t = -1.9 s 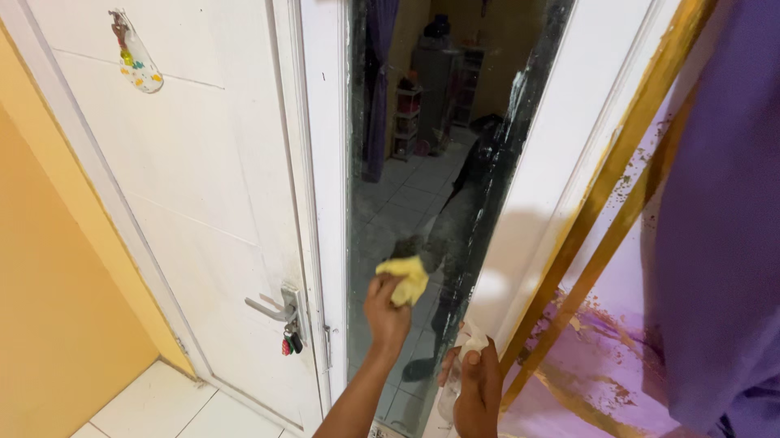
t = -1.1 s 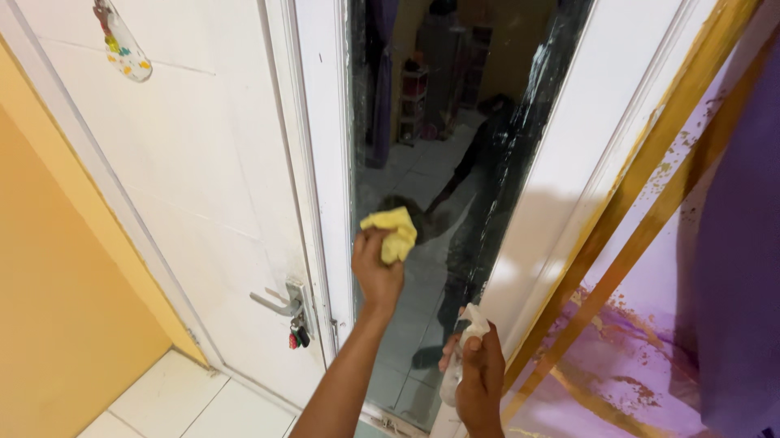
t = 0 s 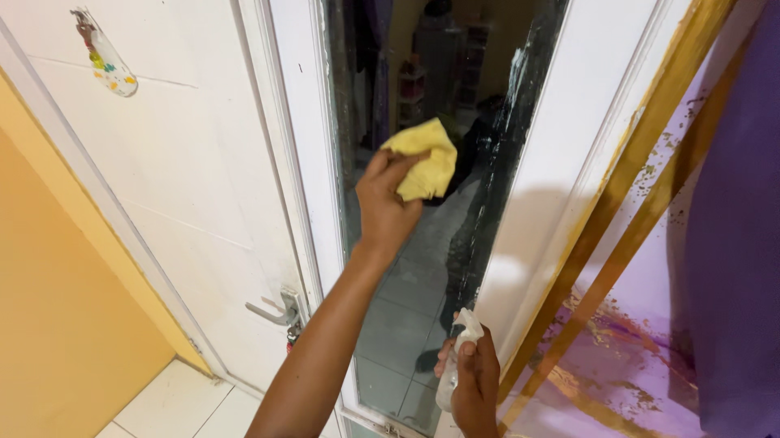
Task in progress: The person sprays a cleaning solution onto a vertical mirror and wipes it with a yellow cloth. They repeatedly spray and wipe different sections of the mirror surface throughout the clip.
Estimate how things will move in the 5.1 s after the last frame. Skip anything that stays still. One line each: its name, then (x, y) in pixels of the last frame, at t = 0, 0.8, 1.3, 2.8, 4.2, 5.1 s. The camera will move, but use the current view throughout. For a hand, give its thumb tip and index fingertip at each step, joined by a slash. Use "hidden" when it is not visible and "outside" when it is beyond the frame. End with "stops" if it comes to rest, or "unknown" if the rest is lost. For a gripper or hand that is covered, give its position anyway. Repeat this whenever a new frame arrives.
yellow cloth: (425, 159) (444, 309) (471, 238) (453, 252) (449, 273) (432, 303)
clear spray bottle: (457, 358) (463, 369) (465, 373) (469, 375) (456, 362) (455, 366)
left hand: (408, 194)/(424, 148) (433, 327)/(445, 305) (459, 269)/(465, 240) (447, 284)/(449, 257) (441, 306)/(443, 279) (428, 326)/(429, 300)
right hand: (469, 338)/(454, 319) (475, 350)/(459, 331) (478, 355)/(463, 331) (485, 356)/(469, 330) (469, 345)/(456, 322) (468, 347)/(455, 326)

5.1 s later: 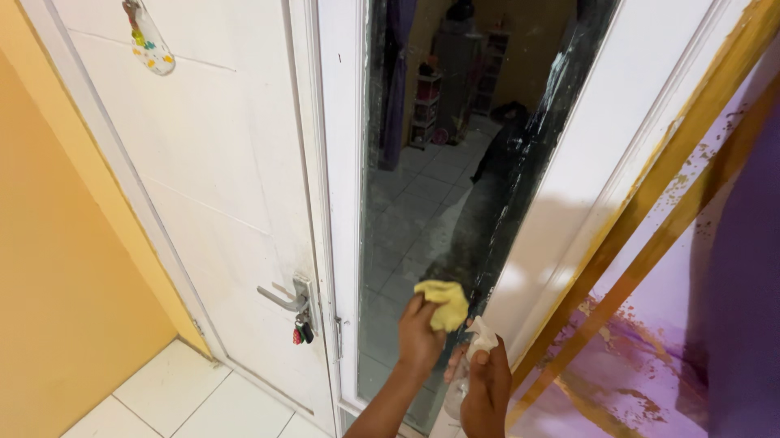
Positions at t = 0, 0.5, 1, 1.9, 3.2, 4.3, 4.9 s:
yellow cloth: (445, 303) (458, 257) (434, 267) (412, 275) (378, 257) (397, 240) (411, 272)
clear spray bottle: (468, 366) (469, 367) (461, 360) (459, 359) (439, 359) (433, 358) (446, 362)
left hand: (439, 326)/(442, 300) (449, 290)/(452, 261) (426, 296)/(429, 272) (408, 297)/(408, 271) (378, 279)/(376, 253) (393, 263)/(393, 237) (404, 291)/(409, 266)
right hand: (483, 348)/(470, 327) (483, 349)/(469, 327) (477, 342)/(463, 320) (473, 342)/(460, 321) (453, 340)/(441, 321) (446, 340)/(436, 322) (462, 343)/(450, 325)

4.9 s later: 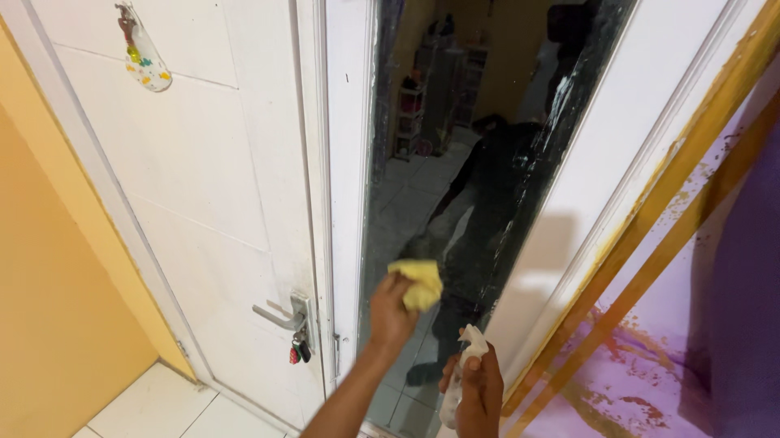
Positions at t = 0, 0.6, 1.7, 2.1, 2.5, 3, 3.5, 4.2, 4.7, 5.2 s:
yellow cloth: (419, 282) (432, 305) (438, 171) (469, 102) (464, 141) (478, 131) (504, 117) (492, 196) (498, 191) (493, 123)
clear spray bottle: (461, 372) (465, 371) (489, 379) (487, 374) (483, 371) (478, 365) (475, 365) (523, 309) (557, 247) (572, 229)
left hand: (413, 301)/(417, 276) (425, 322)/(429, 295) (422, 201)/(437, 170) (444, 140)/(463, 104) (448, 165)/(461, 135) (465, 155)/(473, 126) (483, 152)/(495, 119) (479, 223)/(490, 188) (480, 216)/(494, 183) (471, 163)/(486, 127)
right hand: (476, 353)/(462, 334) (481, 351)/(465, 332) (507, 357)/(490, 333) (506, 355)/(485, 336) (499, 353)/(480, 334) (493, 348)/(473, 327) (490, 347)/(472, 326) (533, 302)/(519, 274) (584, 224)/(550, 196) (576, 200)/(552, 192)

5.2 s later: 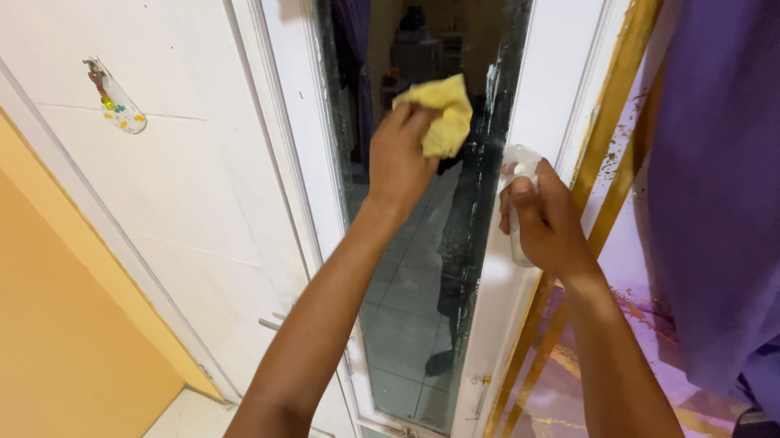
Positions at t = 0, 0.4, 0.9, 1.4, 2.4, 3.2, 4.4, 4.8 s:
yellow cloth: (442, 114) (451, 202) (473, 174) (451, 292) (465, 317) (452, 284) (469, 126) (491, 100)
clear spray bottle: (519, 204) (521, 226) (533, 279) (470, 320) (428, 350) (418, 346) (434, 344) (433, 356)
left hand: (429, 153)/(436, 119) (443, 222)/(448, 194) (460, 202)/(468, 170) (458, 304)/(460, 289) (441, 315)/(437, 309) (402, 310)/(431, 318) (406, 322)/(429, 300) (406, 324)/(438, 304)
right hand: (516, 177)/(501, 172) (526, 200)/(511, 197) (549, 255)/(530, 235) (475, 315)/(472, 292) (474, 316)/(457, 313) (485, 276)/(456, 269) (482, 162)/(470, 132) (508, 135)/(494, 102)

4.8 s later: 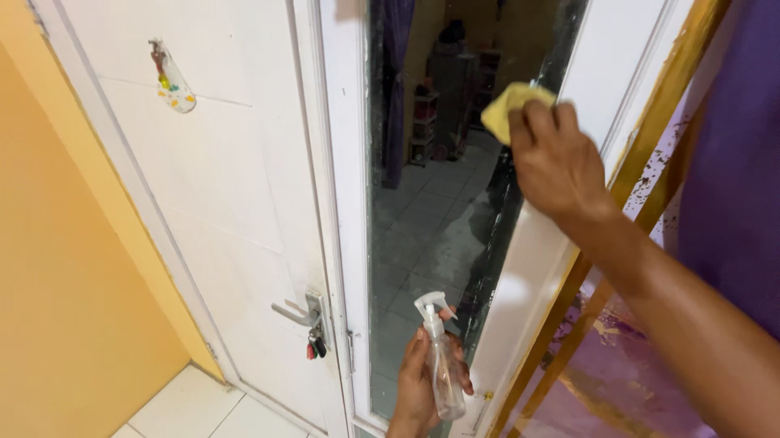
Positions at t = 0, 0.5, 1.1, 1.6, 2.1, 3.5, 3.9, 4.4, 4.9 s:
yellow cloth: (514, 111) (486, 168) (492, 151) (482, 169) (478, 186) (510, 118) (470, 217) (484, 181) (508, 99)
clear spray bottle: (442, 359) (434, 347) (442, 351) (444, 354) (447, 349) (443, 362) (436, 355) (441, 360) (437, 336)
left hand: (417, 325)/(450, 307) (409, 318)/(440, 302) (418, 322)/(452, 304) (420, 329)/(451, 307) (427, 327)/(454, 303) (421, 330)/(455, 313) (416, 325)/(448, 307) (419, 337)/(450, 308) (415, 311)/(444, 287)
right hand: (529, 145)/(517, 112) (495, 185)/(484, 160) (507, 178)/(496, 152) (509, 184)/(486, 159) (503, 191)/(491, 174) (517, 147)/(517, 134) (483, 221)/(479, 206) (494, 196)/(492, 181) (517, 126)/(511, 108)

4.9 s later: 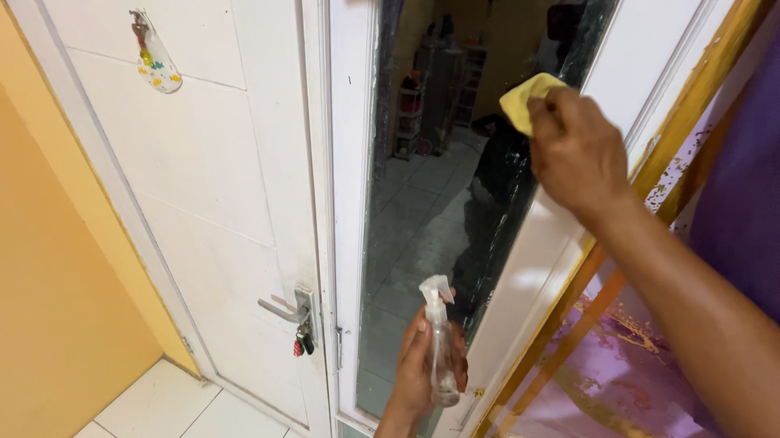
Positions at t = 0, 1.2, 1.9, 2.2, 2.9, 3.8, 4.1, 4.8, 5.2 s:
yellow cloth: (529, 102) (530, 112) (515, 130) (488, 194) (510, 151) (485, 207) (526, 95) (547, 45) (516, 104)
clear spray bottle: (442, 343) (453, 293) (434, 300) (431, 298) (429, 314) (434, 324) (436, 324) (442, 329) (440, 329)
left hand: (421, 316)/(450, 292) (437, 266)/(467, 243) (435, 281)/(448, 257) (451, 282)/(446, 256) (457, 303)/(447, 273) (463, 320)/(451, 285) (466, 320)/(454, 286) (469, 328)/(459, 292) (469, 328)/(458, 292)
right hand: (536, 131)/(531, 112) (537, 136)/(532, 123) (522, 152)/(516, 137) (508, 211)/(495, 189) (521, 180)/(511, 158) (502, 213)/(500, 202) (536, 136)/(530, 114) (557, 92)/(548, 69) (530, 137)/(523, 118)

